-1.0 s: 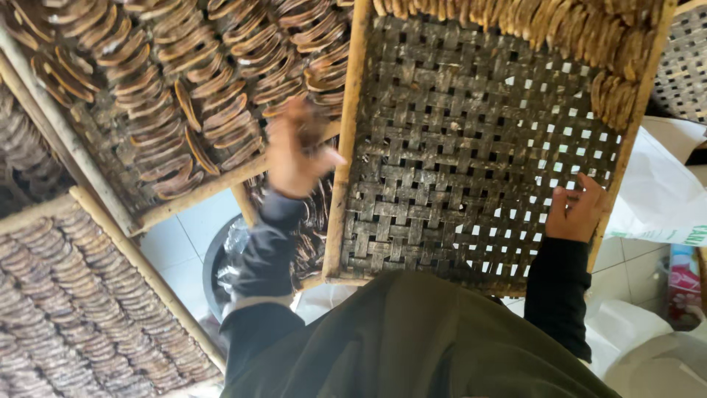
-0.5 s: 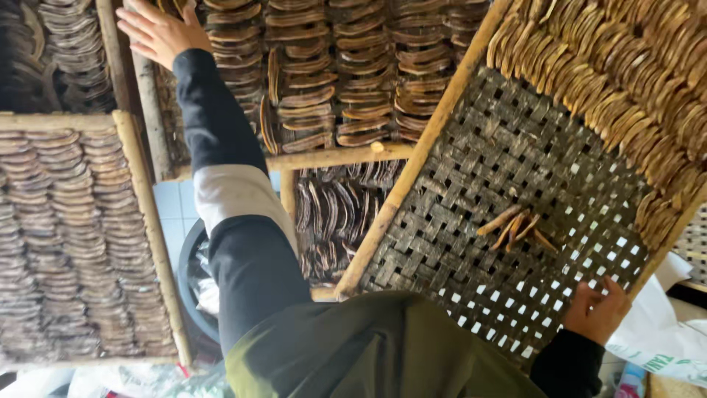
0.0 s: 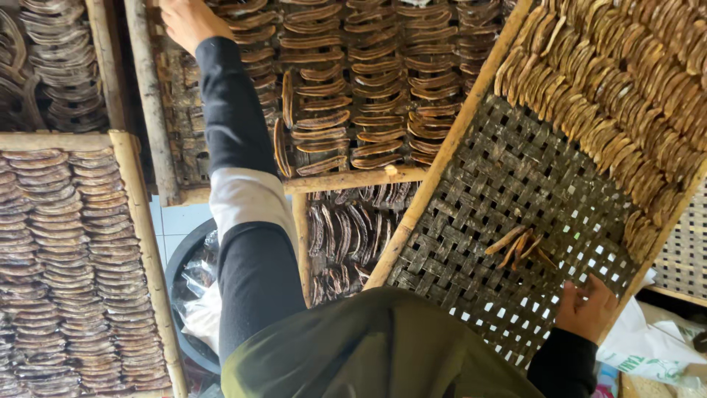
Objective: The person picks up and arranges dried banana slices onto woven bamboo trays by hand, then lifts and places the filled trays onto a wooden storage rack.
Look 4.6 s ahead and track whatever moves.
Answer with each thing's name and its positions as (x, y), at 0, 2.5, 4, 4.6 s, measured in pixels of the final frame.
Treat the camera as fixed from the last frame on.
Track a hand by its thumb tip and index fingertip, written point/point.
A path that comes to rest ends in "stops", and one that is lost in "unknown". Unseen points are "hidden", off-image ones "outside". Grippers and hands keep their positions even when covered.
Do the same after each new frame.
few dried banana slices: hidden (447, 141) (422, 145) (422, 145)
left hand: (185, 1)/outside (344, 95)/(316, 64) unknown
right hand: (568, 283)/(590, 278) (596, 239)/(614, 235) (574, 239)/(587, 237) (561, 228)/(571, 224)

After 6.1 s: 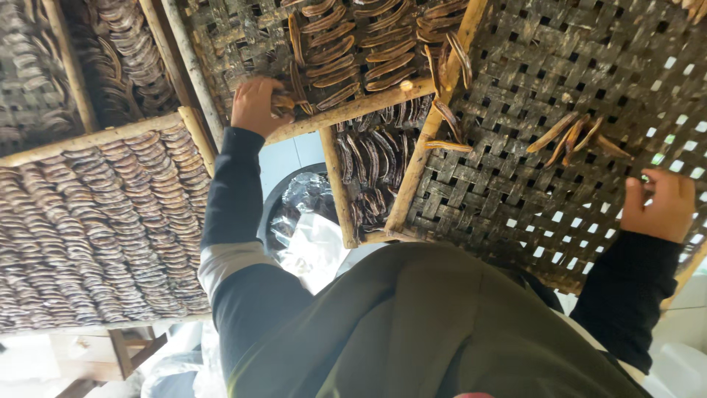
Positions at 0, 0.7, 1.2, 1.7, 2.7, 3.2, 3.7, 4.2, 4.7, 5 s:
large handful of dried banana slices: (281, 104) (285, 87) (345, 66) (641, 178) (697, 208) outside outside outside outside outside
dried banana slice: hidden hidden hidden hidden hidden (663, 245) outside outside outside outside
left hand: (291, 117)/(279, 80) (277, 83)/(271, 67) (322, 69)/(309, 50) (537, 176)/(538, 159) (562, 208)/(551, 190) (634, 235)/(618, 212) outside outside outside outside
right hand: (637, 192)/(646, 186) (651, 188)/(663, 183) (636, 182)/(652, 175) (623, 190)/(627, 177) unknown

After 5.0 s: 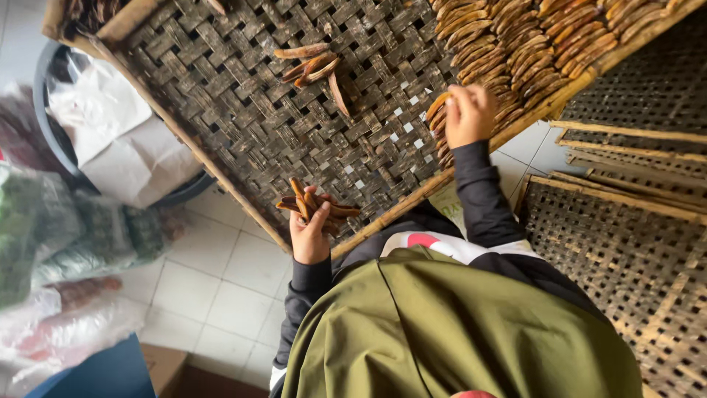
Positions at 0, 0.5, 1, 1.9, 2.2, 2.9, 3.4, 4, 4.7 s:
large handful of dried banana slices: (314, 209) (383, 151) (390, 126) (382, 135) (387, 135) (375, 137) (389, 129) (388, 131) (368, 135)
dried banana slice: hidden hidden (421, 132) (431, 111) (438, 112) (443, 112) hidden hidden hidden
dried banana slice: hidden hidden hidden hidden hidden hidden hidden (408, 121) (428, 94)
left hand: (325, 207)/(313, 189) (389, 148)/(380, 132) (409, 124)/(400, 115) (400, 135)/(387, 128) (406, 134)/(393, 126) (389, 130)/(377, 124) (406, 136)/(393, 116) (412, 133)/(395, 118) (385, 131)/(371, 122)
right hand: (444, 100)/(450, 91) (442, 124)/(445, 100) (432, 129)/(425, 124) (441, 106)/(438, 102) (447, 100)/(444, 103) (446, 93)/(436, 91) (423, 122)/(429, 100) (413, 127)/(412, 117) (436, 82)/(434, 82)

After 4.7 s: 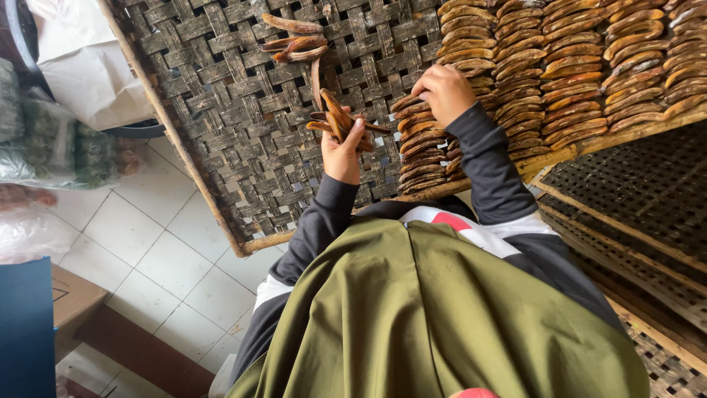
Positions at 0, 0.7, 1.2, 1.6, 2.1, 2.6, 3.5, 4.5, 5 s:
large handful of dried banana slices: (340, 122) (357, 122) (348, 120) (363, 121) (358, 117) (385, 71) (352, 69) (390, 52) (379, 42)
dried banana slice: hidden (388, 131) (393, 75) (404, 94) hidden hidden hidden hidden hidden
dried banana slice: hidden hidden hidden hidden (380, 103) (414, 79) (412, 88) hidden hidden
dried banana slice: hidden hidden hidden hidden hidden hidden (401, 77) (414, 66) hidden
left hand: (358, 123)/(347, 110) (371, 129)/(368, 112) (363, 124)/(358, 106) (375, 129)/(376, 116) (373, 118)/(376, 110) (395, 88)/(377, 73) (363, 67)/(358, 60) (392, 63)/(382, 50) (386, 43)/(392, 31)
right hand: (419, 93)/(418, 92) (390, 112)/(374, 100) (412, 69)/(407, 69) (411, 83)/(414, 70) (386, 102)/(380, 75) (429, 71)/(427, 68) (412, 52)/(421, 52) (431, 56)/(432, 52) (400, 48)/(414, 10)

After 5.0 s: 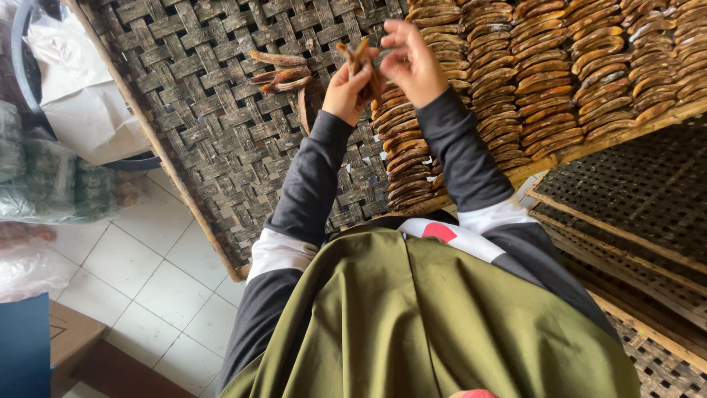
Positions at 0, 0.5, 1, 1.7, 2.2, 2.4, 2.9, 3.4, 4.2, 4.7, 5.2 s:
small bunch of dried banana slices: (284, 75) (284, 75) (284, 75) (284, 75) (284, 75) (284, 75) (284, 75) (284, 75) (284, 75) (281, 78) (311, 80)
large handful of dried banana slices: (359, 64) (357, 63) (363, 66) (360, 62) (356, 60) (355, 58) (367, 50) (370, 45) hidden hidden hidden
dried banana slice: hidden hidden (374, 58) (386, 72) (387, 73) hidden hidden hidden hidden hidden hidden
dried banana slice: hidden hidden hidden hidden (374, 54) (374, 57) (389, 62) hidden hidden hidden hidden
dried banana slice: hidden hidden hidden hidden hidden hidden (383, 42) (386, 36) (381, 55) (379, 60) hidden
left hand: (365, 65)/(370, 53) (370, 78)/(356, 62) (363, 69)/(371, 59) (374, 77)/(354, 60) (372, 66)/(361, 46) (365, 60)/(357, 48) (375, 54)/(370, 34) (373, 56)/(371, 35) (334, 94)/(309, 68) (288, 87)/(276, 56) (315, 69)/(311, 53)
right hand: (379, 69)/(389, 33) (404, 65)/(404, 62) (380, 60)/(381, 43) (402, 61)/(403, 59) (385, 42)/(386, 38) (393, 51)/(394, 50) (390, 44)/(394, 25) (397, 36)/(395, 26) (393, 48)/(400, 41) (390, 48)/(393, 37) (368, 47)/(368, 17)

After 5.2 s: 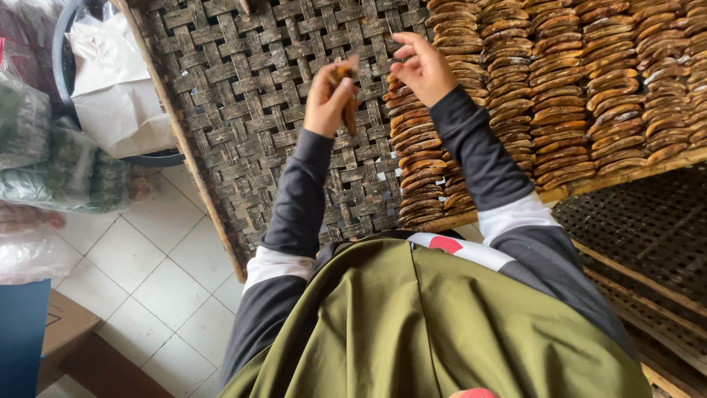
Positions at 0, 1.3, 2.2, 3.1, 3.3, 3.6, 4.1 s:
small bunch of dried banana slices: (346, 88) (363, 83) (359, 71) (364, 79) (367, 57) (358, 54) (372, 58)
dried banana slice: hidden hidden hidden (406, 67) (395, 48) (391, 40) (405, 63)
left hand: (345, 81)/(342, 66) (375, 59)/(373, 53) (393, 72)/(379, 60) (367, 52)/(360, 36) (381, 45)/(373, 32) (367, 40)/(359, 31) (378, 64)/(369, 49)
right hand: (396, 65)/(399, 38) (399, 61)/(403, 44) (422, 64)/(425, 60) (401, 39)/(400, 31) (391, 50)/(385, 33) (404, 55)/(402, 47) (427, 59)/(424, 55)

